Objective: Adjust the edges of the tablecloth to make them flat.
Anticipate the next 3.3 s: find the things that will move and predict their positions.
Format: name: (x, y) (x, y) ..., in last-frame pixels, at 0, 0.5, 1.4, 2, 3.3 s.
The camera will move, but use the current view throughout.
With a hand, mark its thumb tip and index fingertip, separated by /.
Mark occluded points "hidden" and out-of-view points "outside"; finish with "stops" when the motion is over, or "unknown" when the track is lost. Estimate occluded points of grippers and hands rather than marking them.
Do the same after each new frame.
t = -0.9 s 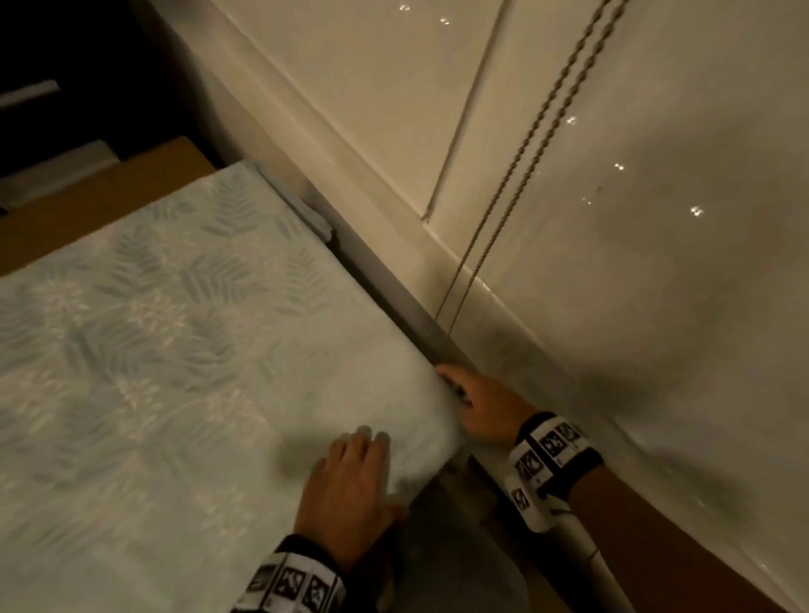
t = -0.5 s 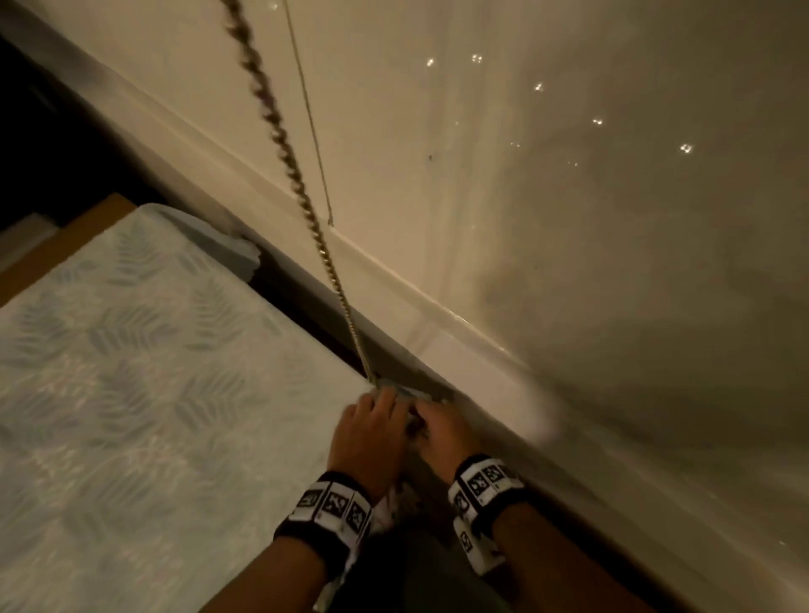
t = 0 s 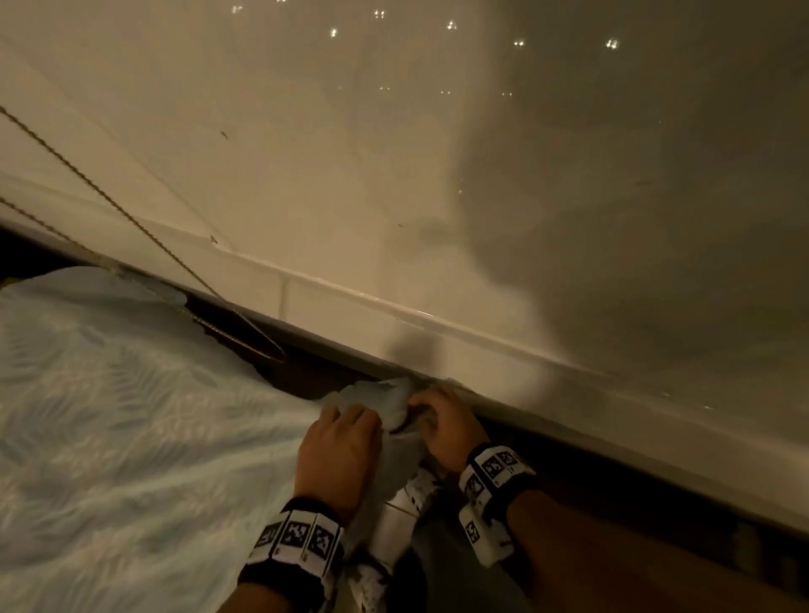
light blue leaf-patterned tablecloth: (126, 461) (149, 437) (120, 457) outside outside
left hand: (379, 436)/(375, 446) (372, 439)/(373, 443) (353, 464)/(337, 430) outside/(303, 583) outside
right hand: (415, 418)/(409, 403) (388, 417)/(394, 426) (416, 431)/(419, 409) (368, 423)/(372, 425) outside

